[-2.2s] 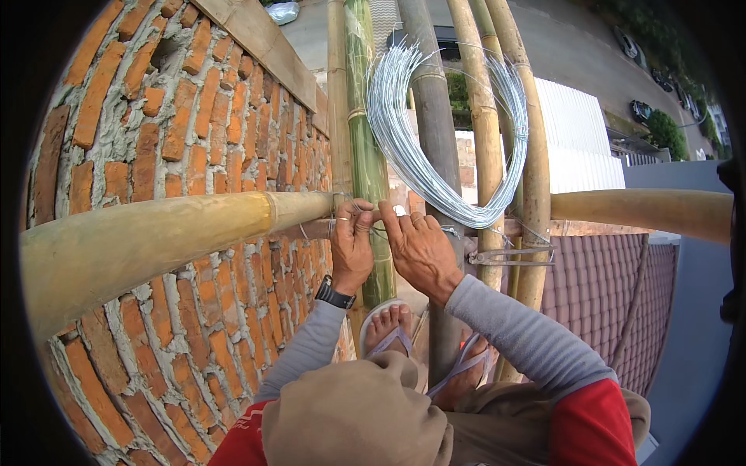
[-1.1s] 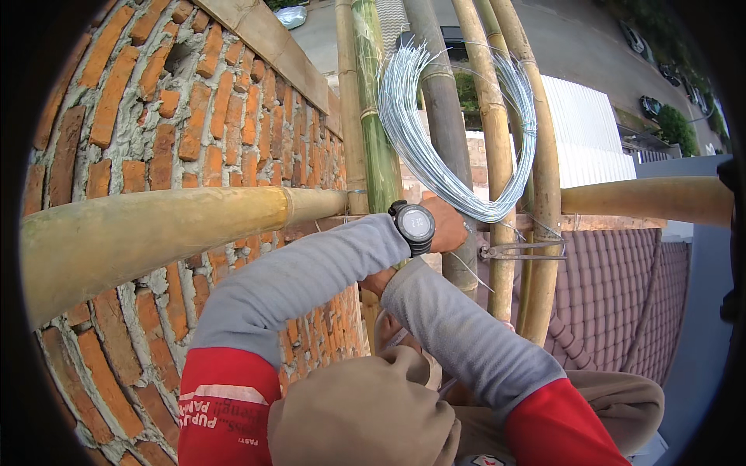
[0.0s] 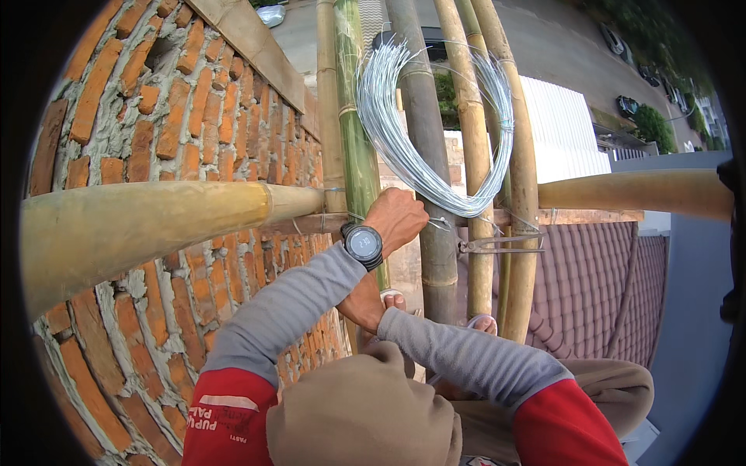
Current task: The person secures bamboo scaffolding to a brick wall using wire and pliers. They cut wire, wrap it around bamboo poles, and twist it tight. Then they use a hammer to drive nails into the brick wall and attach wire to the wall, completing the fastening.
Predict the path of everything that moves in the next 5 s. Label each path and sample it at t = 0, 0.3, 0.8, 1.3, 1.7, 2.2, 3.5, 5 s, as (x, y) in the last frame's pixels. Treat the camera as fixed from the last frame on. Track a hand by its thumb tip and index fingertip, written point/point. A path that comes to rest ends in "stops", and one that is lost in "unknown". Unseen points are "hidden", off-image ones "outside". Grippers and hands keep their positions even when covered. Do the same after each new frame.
metal pincer pliers: (499, 245) (500, 243) (510, 247) (393, 191) (379, 194) (405, 210) (403, 243) (416, 240)
short piece of tie wire: (390, 227) (367, 221) (367, 222) (357, 216) (355, 217) (366, 214) (363, 227) (368, 223)
left hand: (418, 219)/(412, 212) (347, 213)/(347, 198) (371, 243)/(367, 218) (385, 231)/(348, 202) (390, 223)/(352, 199) (388, 224)/(355, 198) (387, 227)/(353, 201) (388, 245)/(404, 246)
right hand: (323, 278)/(325, 257) (481, 253)/(480, 236) (523, 263)/(523, 246) (415, 202)/(416, 183) (411, 196)/(385, 180) (411, 226)/(418, 209) (411, 238)/(432, 270) (420, 252)/(449, 262)

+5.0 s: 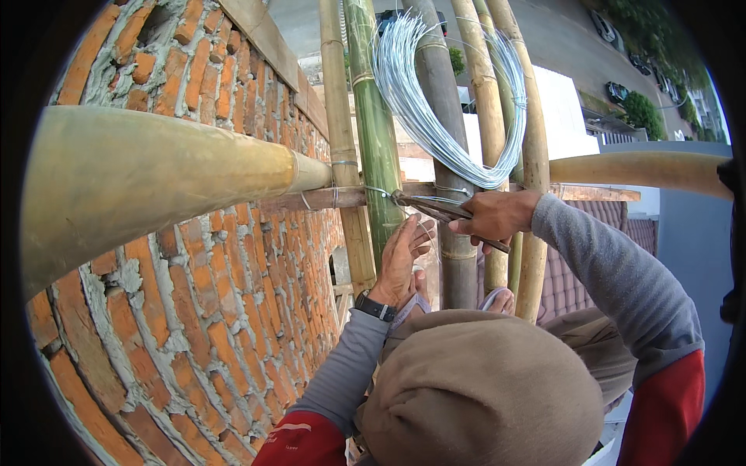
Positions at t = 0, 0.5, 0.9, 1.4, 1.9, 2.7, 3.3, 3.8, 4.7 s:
metal pincer pliers: (443, 211) (441, 216) (434, 233) (444, 208) (444, 204) (443, 209) (442, 193) (443, 198) (440, 191)
left hand: (409, 218)/(422, 219) (416, 205)/(439, 207) (413, 194)/(428, 206) (425, 180)/(433, 193) (447, 193)/(474, 195) (429, 192)/(453, 205) (490, 221)/(514, 211) (333, 248)/(337, 231) (419, 217)/(397, 182)
right hand: (448, 223)/(473, 233) (446, 242)/(452, 240) (440, 262)/(447, 272) (484, 223)/(487, 218) (475, 246)/(482, 237) (482, 234)/(486, 199) (487, 197)/(492, 186) (490, 234)/(495, 226) (473, 203)/(478, 191)

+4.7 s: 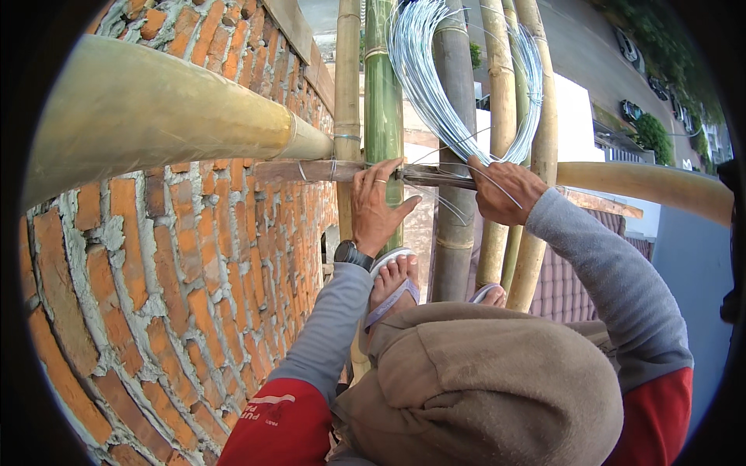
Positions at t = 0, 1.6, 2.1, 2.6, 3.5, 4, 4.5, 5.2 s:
metal pincer pliers: (443, 176) (549, 244) (622, 296) (609, 252) (578, 261) (698, 268) hidden hidden
left hand: (418, 200)/(399, 160) (406, 205)/(399, 201) (406, 196)/(407, 188) (412, 196)/(411, 190) unknown
right hand: (476, 192)/(482, 181) (565, 289)/(555, 273) (604, 287)/(611, 247) (587, 253)/(580, 222) (582, 279)/(566, 261) (632, 297)/(669, 297) (616, 327)/(635, 325) unknown

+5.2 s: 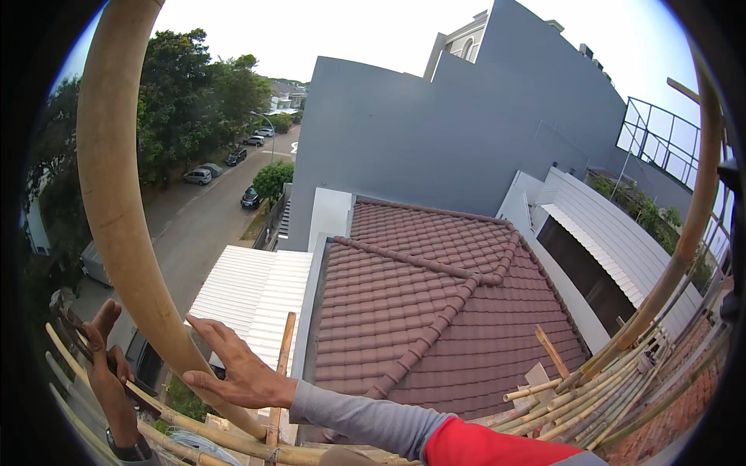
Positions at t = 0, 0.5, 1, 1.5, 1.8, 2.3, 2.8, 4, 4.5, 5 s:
metal pincer pliers: (98, 353) (134, 387) (129, 393) (535, 332) (607, 280) (562, 366) hidden hidden (648, 329) (651, 348)
left hand: (84, 327)/(106, 315) (109, 322)/(121, 337) (108, 320)/(123, 338) (542, 290)/(524, 317) (610, 237)/(594, 250) (564, 327)/(552, 347) (568, 418)/(552, 428) (633, 357)/(631, 364) (650, 330)/(646, 334) (652, 348)/(649, 352)
right hand: (187, 370)/(195, 311) (729, 177)/(723, 182) (723, 185)/(712, 189) (682, 169)/(702, 166) (693, 168)/(692, 160) (681, 336)/(682, 321) (719, 342)/(724, 333) (669, 387)/(666, 394) (680, 358)/(678, 362) (647, 360)/(644, 366)

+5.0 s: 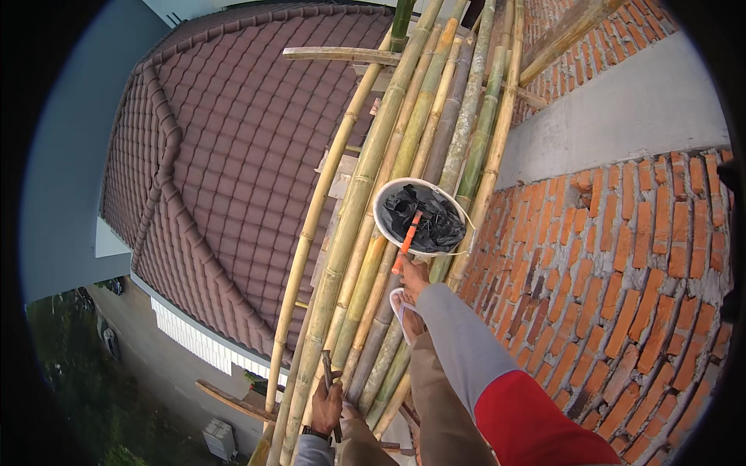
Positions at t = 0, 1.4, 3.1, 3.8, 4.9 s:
metal pincer pliers: (330, 390) (428, 262) (393, 372) outside outside
orange-handled hammer: (407, 241) (487, 254) (414, 353) outside outside
left hand: (336, 384)/(338, 378) (415, 225)/(408, 223) (351, 424)/(370, 404) outside outside
right hand: (400, 255)/(403, 269) (471, 293)/(477, 304) (433, 385)/(430, 372) outside unknown

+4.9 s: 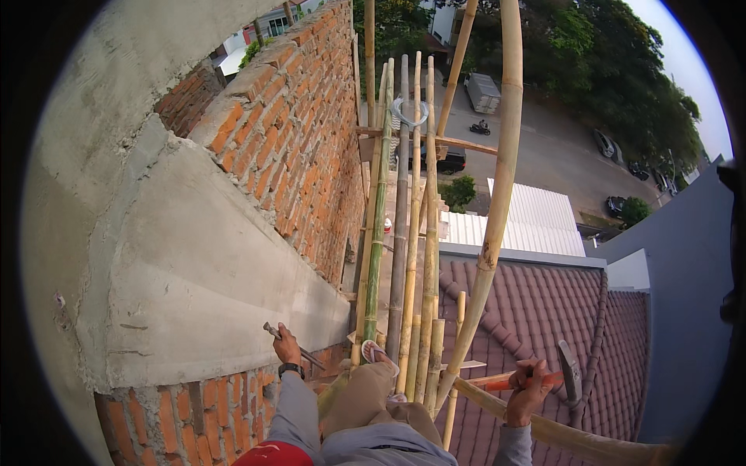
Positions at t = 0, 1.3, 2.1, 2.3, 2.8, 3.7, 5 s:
metal pincer pliers: (291, 346) (311, 307) (355, 99) (366, 89) (311, 40) (279, 51) (277, 51)
orange-handled hammer: (530, 380) (518, 122) (435, 49) (424, 40) (382, 12) (390, 33) (387, 34)
left hand: (279, 322)/(290, 336) (319, 293)/(322, 309) (352, 79)/(357, 89) (358, 72)/(367, 80) (308, 23)/(300, 32) (284, 39)/(265, 50) (415, 80)/(423, 91)
right hand: (546, 360)/(521, 366) (503, 113)/(505, 120) (422, 52)/(429, 52) (412, 43)/(419, 42) (372, 16)/(375, 11) (389, 36)/(389, 34) (381, 26)/(382, 30)

